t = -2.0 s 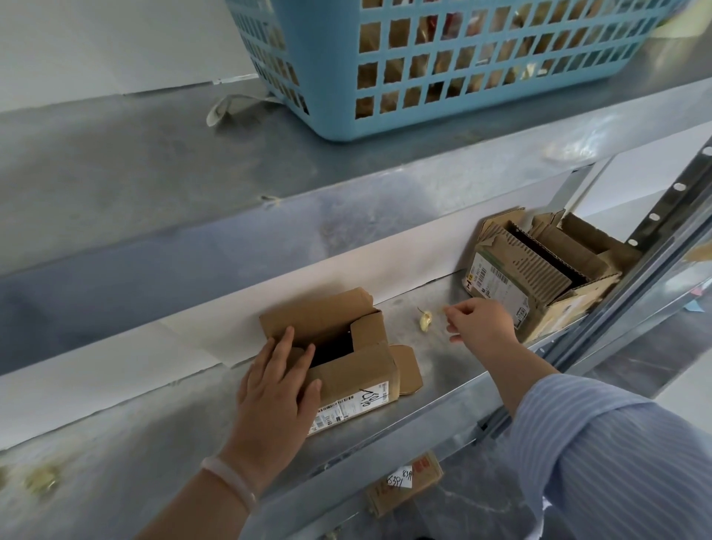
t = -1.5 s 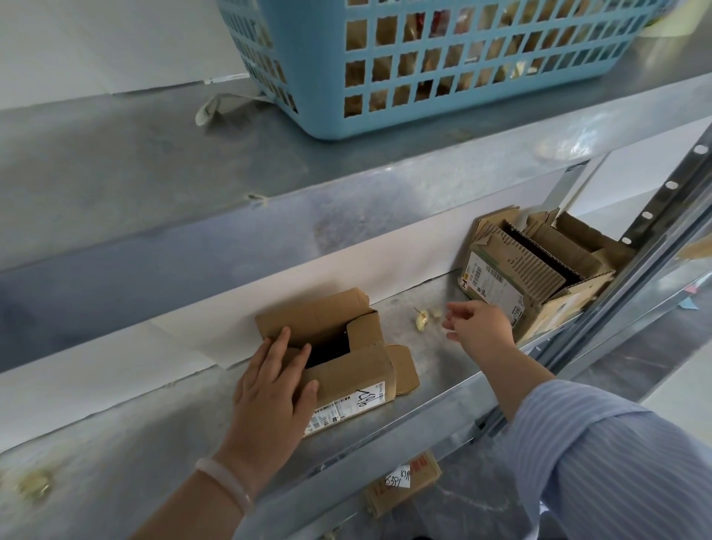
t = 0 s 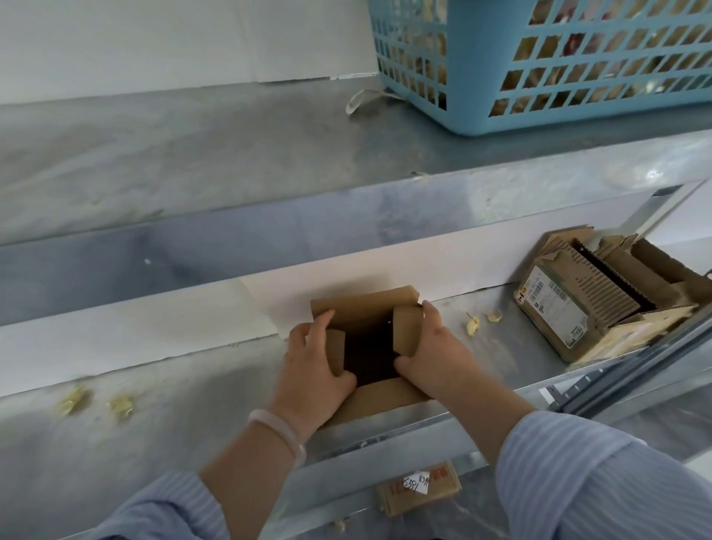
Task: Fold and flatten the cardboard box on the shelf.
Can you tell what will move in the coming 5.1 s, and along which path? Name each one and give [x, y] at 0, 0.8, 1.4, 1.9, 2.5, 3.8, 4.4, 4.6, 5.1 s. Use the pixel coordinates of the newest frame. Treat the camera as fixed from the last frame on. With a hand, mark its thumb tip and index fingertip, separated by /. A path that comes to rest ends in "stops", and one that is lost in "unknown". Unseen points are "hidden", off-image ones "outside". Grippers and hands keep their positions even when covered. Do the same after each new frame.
stained brown cardboard box: [373, 356] [387, 380] [374, 378] [365, 386] [349, 389] [356, 381] stops
left hand: [350, 369]/[332, 306] [330, 398]/[348, 363] [347, 380]/[319, 327] [322, 345]/[314, 347] [364, 422]/[353, 367] [357, 406]/[334, 365] [356, 386]/[338, 341] [356, 385]/[338, 343] [350, 401]/[318, 348]
right hand: [398, 356]/[426, 295] [429, 369]/[439, 351] [439, 373]/[438, 347] [429, 379]/[426, 353] [404, 389]/[422, 347] [360, 399]/[364, 352] [360, 373]/[359, 329] [359, 374]/[360, 330] [362, 377]/[380, 322]

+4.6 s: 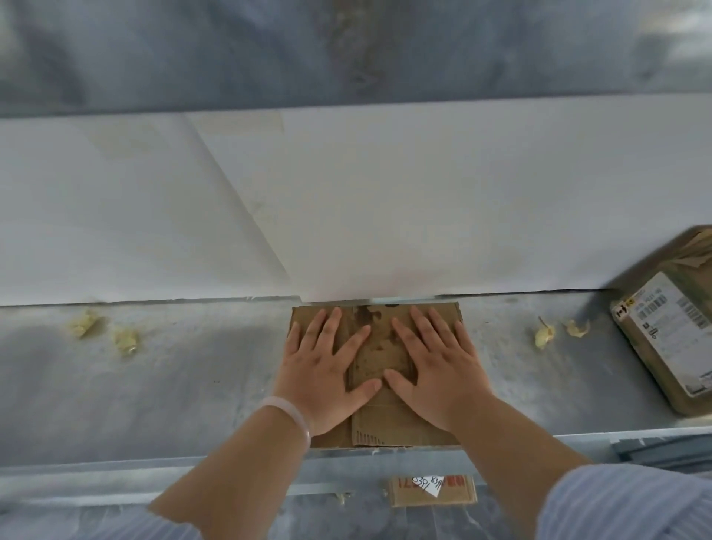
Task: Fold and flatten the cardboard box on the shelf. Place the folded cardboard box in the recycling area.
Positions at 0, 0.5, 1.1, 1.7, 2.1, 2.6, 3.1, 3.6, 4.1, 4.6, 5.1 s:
stained brown cardboard box: [378, 374] [376, 378] [350, 474] outside outside outside outside outside outside hidden hidden
left hand: [379, 377]/[367, 321] [369, 395]/[342, 323] [297, 485]/[266, 429] outside outside outside outside outside outside unknown
right hand: [386, 365]/[396, 311] [389, 370]/[423, 306] [438, 452]/[463, 394] outside/[90, 447] outside outside outside outside outside unknown

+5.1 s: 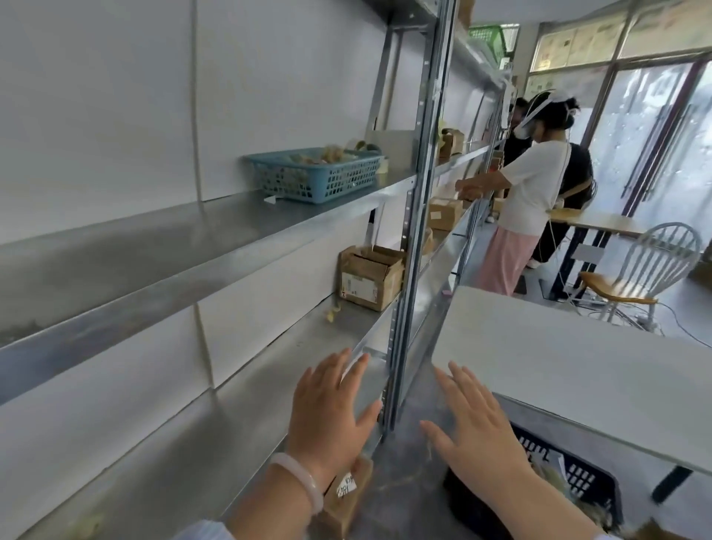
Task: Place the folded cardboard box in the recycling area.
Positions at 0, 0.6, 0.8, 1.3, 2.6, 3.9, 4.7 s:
cardboard box with green print: [367, 279] [367, 279] [367, 279] [367, 279] [330, 297] [286, 336] [293, 347]
left hand: [377, 398]/[366, 356] [371, 310]/[363, 286] [376, 288]/[364, 272] [387, 273]/[368, 263] [348, 286]/[331, 289] [284, 327]/[261, 335] [291, 344]/[284, 343]
right hand: [422, 409]/[440, 354] [392, 308]/[408, 279] [391, 286]/[403, 264] [395, 271]/[391, 257] [359, 282]/[352, 279] [306, 327]/[283, 310] [307, 341]/[290, 332]

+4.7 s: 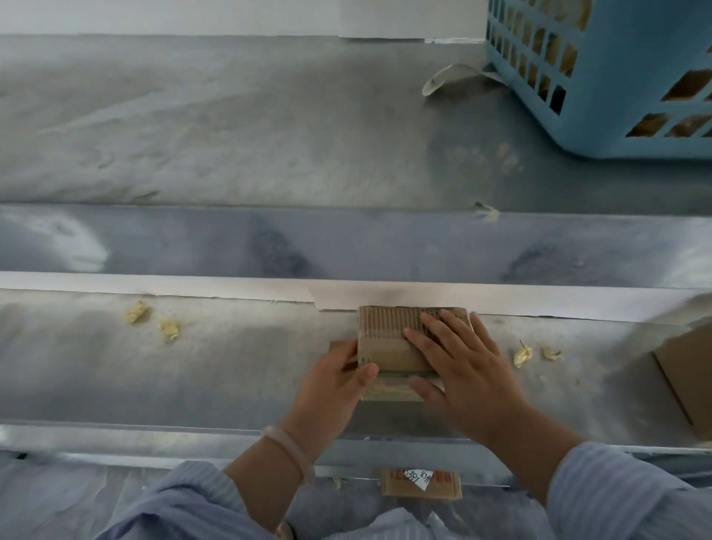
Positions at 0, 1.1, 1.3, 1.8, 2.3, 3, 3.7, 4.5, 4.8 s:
cardboard box with green print: [409, 352] [393, 359] [393, 361] [389, 364] [391, 364] [392, 361] [393, 364] [393, 384] [392, 385]
left hand: [378, 360]/[381, 346] [342, 372]/[344, 380] [342, 380]/[352, 390] [347, 390]/[355, 393] [356, 395]/[361, 401] [346, 364]/[340, 349] [338, 351]/[340, 355] [356, 333]/[352, 351] [356, 329]/[348, 346]
right hand: [409, 376]/[413, 335] [393, 368]/[394, 334] [393, 370]/[391, 333] [391, 375]/[387, 337] [392, 377]/[388, 337] [392, 374]/[389, 341] [393, 380]/[387, 344] [397, 407]/[384, 364] [396, 406]/[384, 362]

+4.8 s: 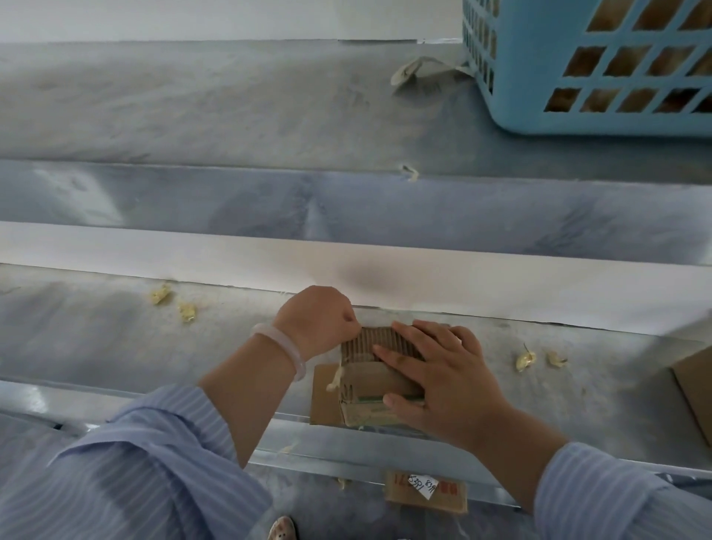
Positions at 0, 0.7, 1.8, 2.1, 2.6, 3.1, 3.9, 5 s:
cardboard box with green print: [387, 376] [388, 376] [387, 376] [389, 372] [388, 372] [388, 371] [387, 372] [416, 364]
left hand: [354, 319]/[345, 334] [334, 313]/[340, 318] [334, 320]/[343, 322] [320, 314]/[334, 314] [336, 334]/[339, 332] [348, 333]/[350, 332] [345, 340]/[345, 343] [429, 361]/[407, 328]
right hand: [385, 393]/[379, 352] [386, 393]/[378, 351] [385, 393]/[379, 352] [386, 389]/[381, 350] [386, 388]/[382, 349] [384, 388]/[382, 348] [381, 385]/[379, 345] [462, 389]/[451, 375]

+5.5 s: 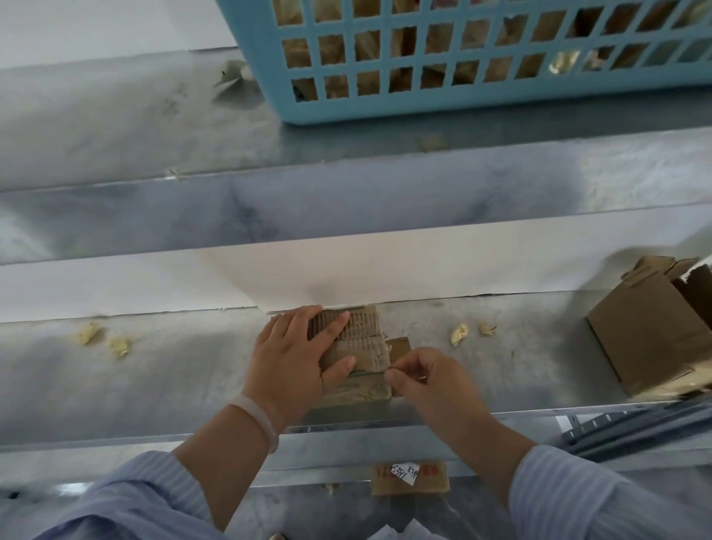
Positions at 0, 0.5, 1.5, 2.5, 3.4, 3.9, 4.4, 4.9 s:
left hand: [350, 350]/[337, 320] [349, 356]/[339, 322] [350, 362]/[343, 324] [347, 371]/[349, 330] [348, 371]/[350, 330] [351, 366]/[349, 329] stops
right hand: [386, 371]/[392, 373] [390, 359]/[389, 370] [379, 344]/[379, 346] [390, 331]/[391, 332] [394, 320]/[392, 325] [399, 330]/[391, 337] [369, 349]/[377, 339] [393, 322]/[393, 332]

